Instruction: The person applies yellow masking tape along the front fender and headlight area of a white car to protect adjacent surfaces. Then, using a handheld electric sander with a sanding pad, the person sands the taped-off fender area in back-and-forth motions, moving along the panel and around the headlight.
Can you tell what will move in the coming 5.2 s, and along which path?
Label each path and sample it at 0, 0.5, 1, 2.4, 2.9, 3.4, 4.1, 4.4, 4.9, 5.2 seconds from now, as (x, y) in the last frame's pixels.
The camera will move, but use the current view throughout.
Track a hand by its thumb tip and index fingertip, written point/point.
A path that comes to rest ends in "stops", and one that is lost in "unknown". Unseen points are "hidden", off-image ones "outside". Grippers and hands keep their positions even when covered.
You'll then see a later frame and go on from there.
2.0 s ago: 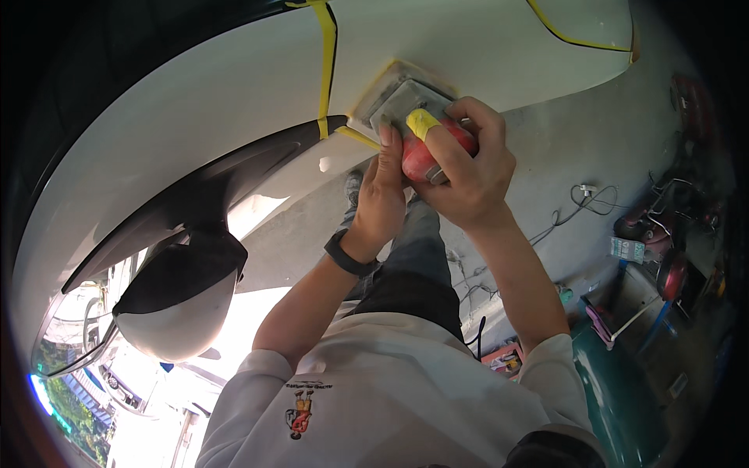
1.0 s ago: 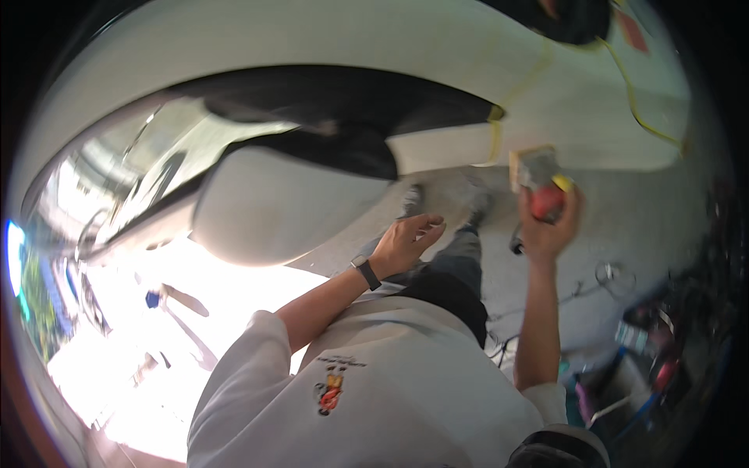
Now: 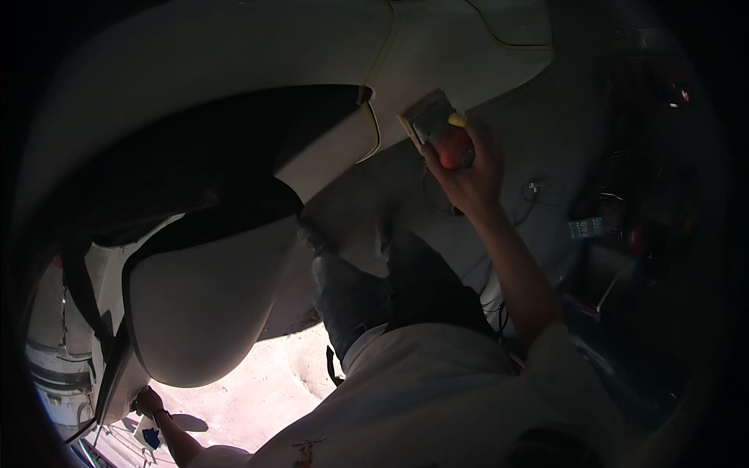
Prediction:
red and grey handheld sander: (441, 132) (404, 118) (405, 128) (398, 140) (391, 141) (396, 142) (414, 100) (422, 73) (423, 96) (426, 69)
white car door with side mirror: (193, 257) (231, 275) (238, 279) (252, 216) stops
left hand: (146, 382)/(146, 394) (221, 435)/(223, 439) (230, 423)/(231, 427) (366, 170)/(386, 171) (377, 132)/(386, 140) (380, 129)/(386, 138) (390, 96)/(392, 104) (402, 77)/(406, 77) (398, 98)/(406, 111) (401, 78)/(416, 73)
right hand: (425, 150)/(453, 118) (394, 134)/(415, 101) (390, 142)/(413, 112) (383, 153)/(417, 128) (382, 156)/(412, 125) (388, 152)/(416, 121) (416, 113)/(441, 80) (426, 96)/(447, 57) (427, 114)/(449, 77) (438, 86)/(446, 49)

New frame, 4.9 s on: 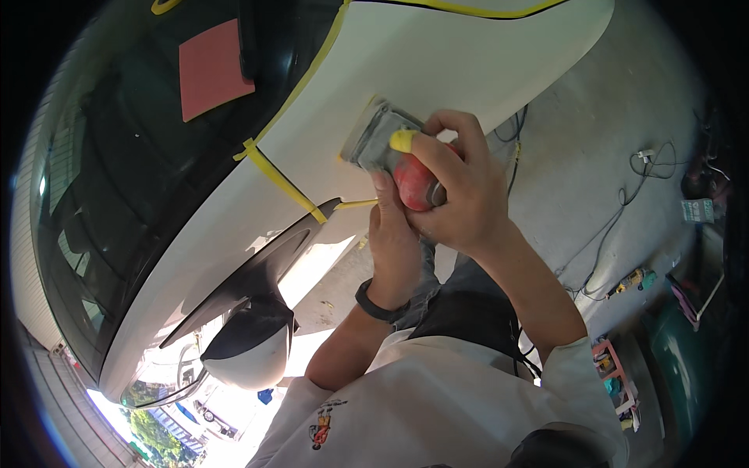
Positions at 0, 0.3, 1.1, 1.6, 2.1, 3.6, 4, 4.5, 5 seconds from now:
red and grey handheld sander: (400, 160) (367, 155) (435, 148) (438, 116) (450, 86) (431, 119) (403, 100) (415, 86) (454, 91)
left hand: (369, 178)/(409, 160) (337, 186)/(385, 135) (406, 158)/(433, 148) (405, 133)/(424, 119) (422, 109)/(435, 93) (428, 151)/(404, 129) (391, 162)/(376, 138) (437, 163)/(411, 134) (453, 151)/(445, 128)
right hand: (404, 186)/(402, 148) (381, 176)/(354, 145) (432, 166)/(438, 126) (442, 138)/(445, 91) (461, 111)/(458, 61) (449, 140)/(454, 95) (422, 117)/(425, 93) (441, 107)/(444, 97) (468, 112)/(471, 89)

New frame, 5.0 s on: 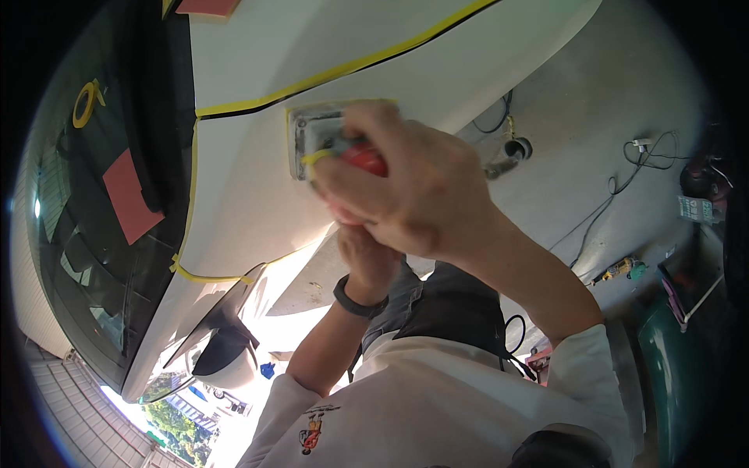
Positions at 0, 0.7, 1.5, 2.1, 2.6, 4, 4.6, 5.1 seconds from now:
red and grey handheld sander: (345, 156) (376, 155) (354, 217) (349, 232) (315, 246) (350, 226) (353, 225) (380, 173)
left hand: (347, 221)/(357, 177) (330, 188)/(385, 151) (375, 241)/(348, 210) (343, 257)/(376, 247) (312, 278)/(342, 241) (345, 244)/(375, 218) (342, 244)/(370, 215) (365, 199)/(394, 178)
right hand: (348, 194)/(338, 179) (389, 183)/(368, 149) (349, 239)/(344, 228) (340, 244)/(348, 232) (314, 260)/(312, 252) (337, 247)/(341, 230) (337, 249)/(340, 227) (372, 198)/(380, 166)

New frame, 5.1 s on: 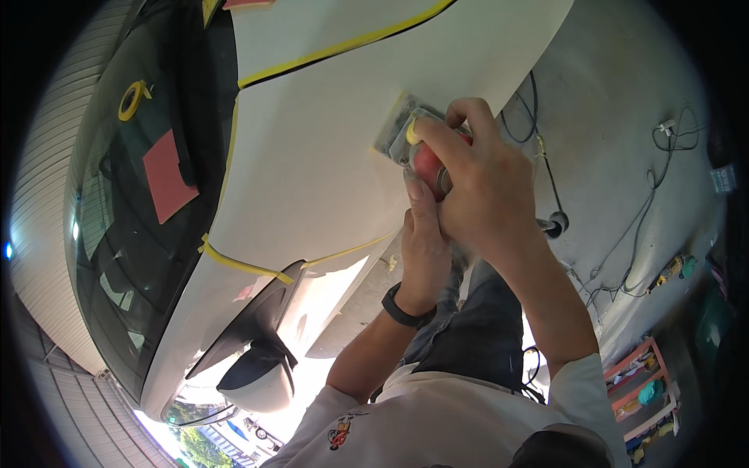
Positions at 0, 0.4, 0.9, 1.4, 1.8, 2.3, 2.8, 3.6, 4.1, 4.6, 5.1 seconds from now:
red and grey handheld sander: (421, 150) (387, 124) (512, 46) (530, 16) outside outside outside outside outside outside outside
left hand: (409, 180)/(437, 167) (364, 167)/(391, 122) (505, 59)/(553, 80) (522, 25)/(557, 48) outside/(605, 11) outside/(609, 7) unknown
right hand: (415, 170)/(419, 132) (388, 154)/(381, 117) (529, 70)/(512, 20) (548, 33)/outside outside outside outside outside outside unknown

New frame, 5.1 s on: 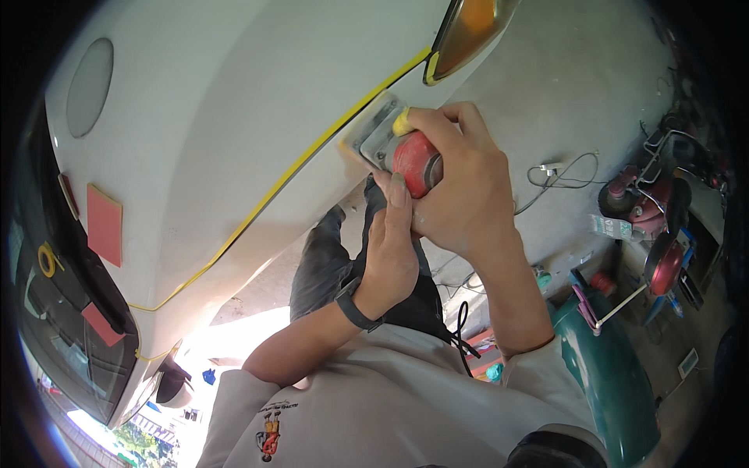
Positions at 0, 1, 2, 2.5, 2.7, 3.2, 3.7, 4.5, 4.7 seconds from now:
red and grey handheld sander: (400, 150) (252, 272) (237, 287) (402, 161) (348, 200) (410, 144) (396, 154) (497, 76) (508, 65)
left hand: (388, 184)/(413, 170) (244, 299)/(267, 257) (229, 321)/(244, 296) (385, 194)/(420, 192) (326, 231)/(358, 212) (381, 185)/(393, 164) (369, 186)/(386, 165) (509, 83)/(510, 100) (525, 69)/(519, 82)
right hand: (403, 181)/(405, 124) (258, 290)/(251, 269) (233, 318)/(223, 302) (394, 181)/(402, 145) (352, 226)/(351, 194) (408, 181)/(420, 138) (405, 184)/(413, 145) (498, 91)/(498, 57) (506, 76)/(506, 43)

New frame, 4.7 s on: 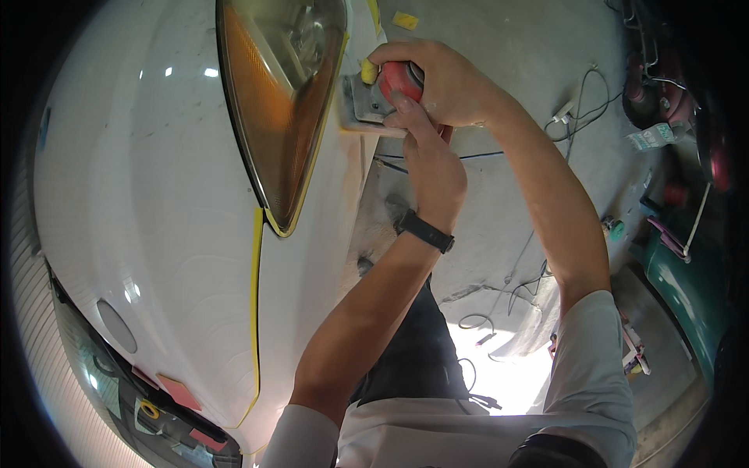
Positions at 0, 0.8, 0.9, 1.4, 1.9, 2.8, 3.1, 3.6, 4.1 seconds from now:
red and grey handheld sander: (386, 92) (390, 87) (388, 106) (337, 242) (368, 165) (386, 80) (376, 197) (347, 224) (330, 285)
left hand: (388, 97)/(425, 90) (397, 90)/(444, 93) (390, 114)/(439, 111) (332, 274)/(363, 231) (377, 199)/(400, 195) (398, 94)/(430, 120) (391, 214)/(399, 209) (350, 262)/(373, 237) (331, 375)/(342, 350)
right hand: (396, 106)/(368, 69) (392, 110)/(380, 58) (390, 129)/(377, 77) (357, 269)/(334, 220) (369, 195)/(363, 148) (375, 110)/(383, 60) (372, 217)/(374, 171) (352, 252)/(345, 215) (324, 310)/(329, 277)

